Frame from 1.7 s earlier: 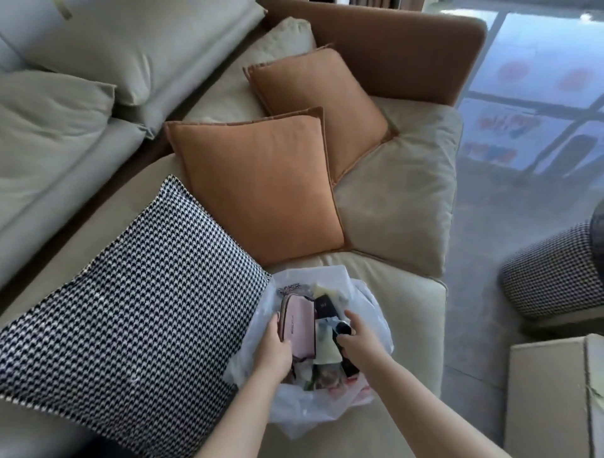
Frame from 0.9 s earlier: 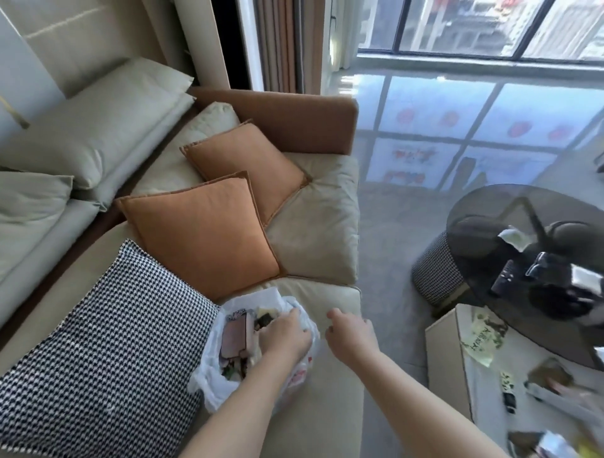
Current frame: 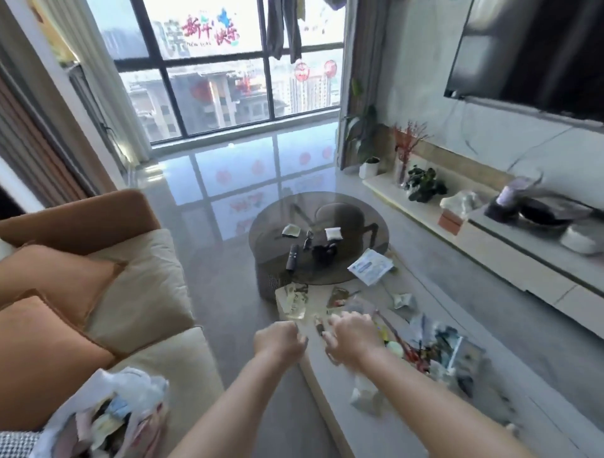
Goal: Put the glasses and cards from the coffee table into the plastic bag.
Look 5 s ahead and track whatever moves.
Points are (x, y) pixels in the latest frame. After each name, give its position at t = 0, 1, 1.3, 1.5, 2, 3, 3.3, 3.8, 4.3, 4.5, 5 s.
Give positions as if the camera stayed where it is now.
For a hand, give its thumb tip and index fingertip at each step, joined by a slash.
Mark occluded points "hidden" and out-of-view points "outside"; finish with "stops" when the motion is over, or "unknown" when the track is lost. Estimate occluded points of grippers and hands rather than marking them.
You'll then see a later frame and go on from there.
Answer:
pink ribbed cylinder: hidden (506, 446) (506, 446) (506, 446) (505, 444) (497, 443) (496, 439) (484, 436) (469, 373) (435, 345) (274, 324)
black and yellow glue gun: hidden outside outside outside outside outside outside outside (509, 400) (482, 368) (311, 324)
blue tape roll: hidden outside outside outside outside outside outside outside (486, 414) (459, 383) (307, 345)
left hand: (304, 331)/(295, 336) outside outside outside (490, 457)/(484, 452) outside/(478, 451) outside/(484, 455) outside/(475, 455) (478, 405)/(471, 403) (447, 378)/(438, 374) (279, 350)/(279, 354)
right hand: (324, 329)/(332, 323) outside outside outside outside outside outside outside (491, 409)/(495, 400) (466, 383)/(467, 369) (305, 349)/(309, 319)

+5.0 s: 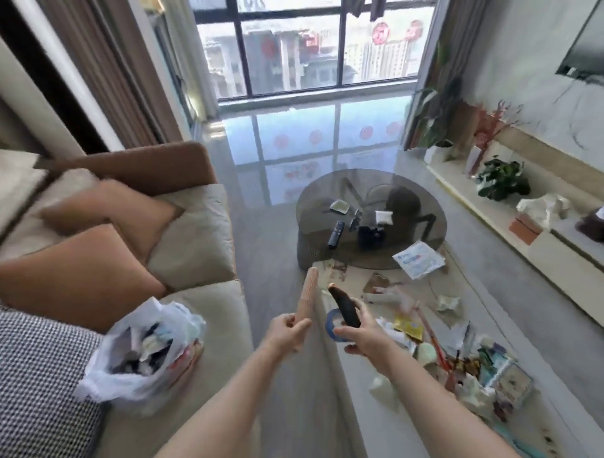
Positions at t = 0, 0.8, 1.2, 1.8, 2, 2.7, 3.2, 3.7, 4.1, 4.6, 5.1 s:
pink ribbed cylinder: (307, 297) (110, 344) (116, 338) (143, 339) (138, 335) (141, 341) stops
black and yellow glue gun: (344, 306) (133, 311) (138, 306) (161, 337) (161, 337) hidden hidden hidden hidden hidden hidden
blue tape roll: (336, 325) (160, 332) (155, 332) (158, 322) stops
left hand: (308, 324)/(307, 328) (100, 356)/(107, 361) (120, 348)/(115, 342) (138, 351)/(136, 352) (135, 345)/(130, 347) (174, 315)/(176, 317) (294, 334)/(292, 338) (440, 448)/(432, 442) outside outside outside
right hand: (334, 329)/(343, 300) (135, 320)/(135, 308) (136, 319)/(143, 316) (155, 327)/(157, 325) (152, 321)/(154, 317) (190, 307)/(194, 307) (307, 338)/(314, 333) outside outside outside outside

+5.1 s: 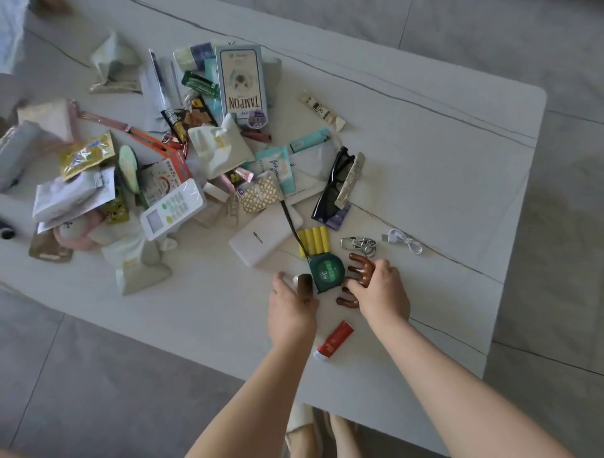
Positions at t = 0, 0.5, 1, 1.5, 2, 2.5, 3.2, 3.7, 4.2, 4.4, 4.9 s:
gold remote control: (304, 287) (295, 309) (293, 302) (303, 279) (267, 305) outside hidden hidden hidden outside outside
brown massage comb: (360, 280) (373, 326) (363, 308) (365, 279) (350, 280) outside hidden hidden outside outside outside
red lighter: (334, 340) (334, 340) (349, 321) (352, 286) (334, 287) outside hidden hidden outside outside outside
green tape measure: (327, 271) (327, 271) (327, 271) (327, 271) (294, 283) hidden hidden hidden hidden hidden hidden
left hand: (311, 296)/(282, 274) (304, 306)/(295, 298) (305, 297)/(296, 288) (322, 270)/(308, 264) (292, 282)/(279, 274) unknown
right hand: (350, 278)/(372, 270) (353, 333)/(376, 310) (347, 315)/(357, 303) (342, 277)/(348, 265) (314, 283)/(318, 259) unknown

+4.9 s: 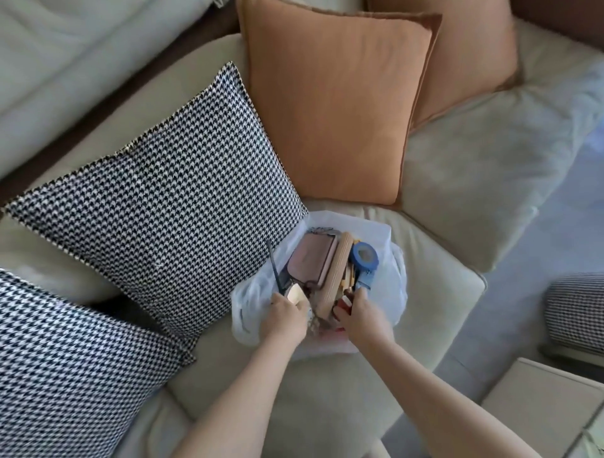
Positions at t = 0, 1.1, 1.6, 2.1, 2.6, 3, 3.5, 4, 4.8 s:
left hand: (299, 296)/(275, 297) (344, 372)/(343, 340) outside outside outside outside outside outside outside
right hand: (340, 302)/(353, 300) (400, 378)/(402, 347) outside outside outside outside outside outside outside

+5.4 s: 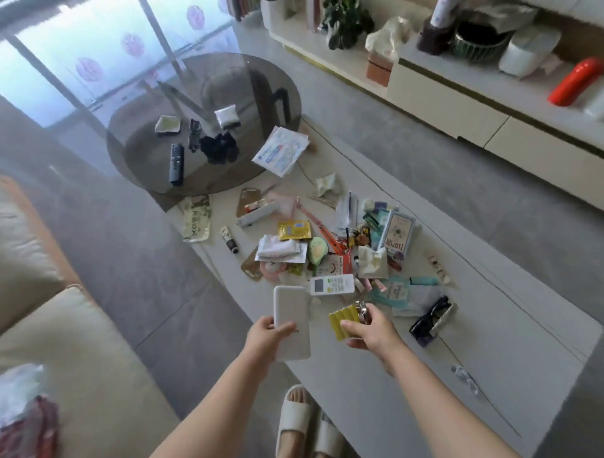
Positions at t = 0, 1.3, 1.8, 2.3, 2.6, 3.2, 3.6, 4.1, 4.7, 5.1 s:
white power bank: (292, 322) outside outside outside outside outside hidden hidden hidden hidden
metal keychain: (362, 312) outside outside outside hidden hidden hidden hidden hidden hidden
yellow battery pack: (344, 322) outside outside (29, 446) (29, 446) hidden hidden hidden hidden hidden
left hand: (294, 327)/(290, 324) outside outside outside outside outside (15, 398)/(34, 392) (324, 418)/(319, 410) (476, 403)/(464, 399) (442, 362)/(435, 355)
right hand: (342, 321)/(348, 312) outside outside outside outside outside (63, 379)/(86, 367) (362, 404)/(362, 394) (538, 422)/(532, 420) (481, 390)/(482, 380)

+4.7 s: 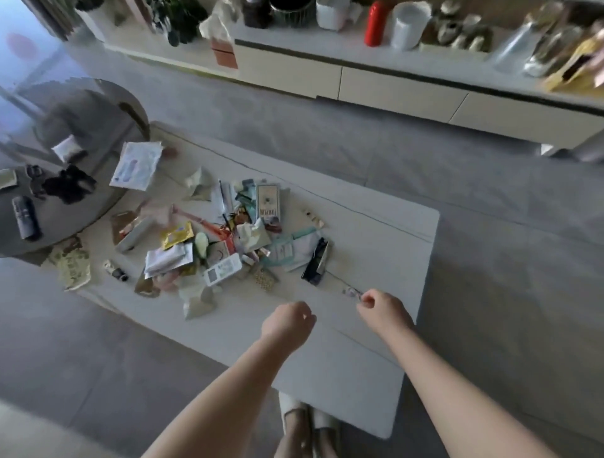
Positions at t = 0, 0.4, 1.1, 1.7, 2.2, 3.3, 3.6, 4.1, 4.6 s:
black-framed glasses: (314, 259) (314, 259) (319, 253) (308, 261) (298, 268) (199, 321) (11, 418) outside outside
coiled white cable: (352, 293) (352, 293) (345, 280) hidden hidden (272, 322) (135, 375) outside outside
beige stick sachet: (325, 258) (325, 258) (325, 258) (330, 253) (315, 264) (256, 307) (79, 385) outside outside
purple battery pack: (314, 278) (314, 278) (314, 278) (314, 278) (315, 278) (253, 295) (110, 354) outside outside
left hand: (313, 311)/(311, 312) (318, 291)/(316, 288) (314, 265)/(305, 251) (311, 274)/(297, 267) (302, 280)/(289, 271) (195, 335)/(204, 322) (31, 431)/(30, 413) outside outside
right hand: (361, 303)/(362, 303) (354, 298)/(356, 291) (343, 281)/(347, 277) (334, 266)/(338, 267) (306, 278)/(321, 277) (255, 299)/(256, 290) (102, 364)/(101, 353) outside outside

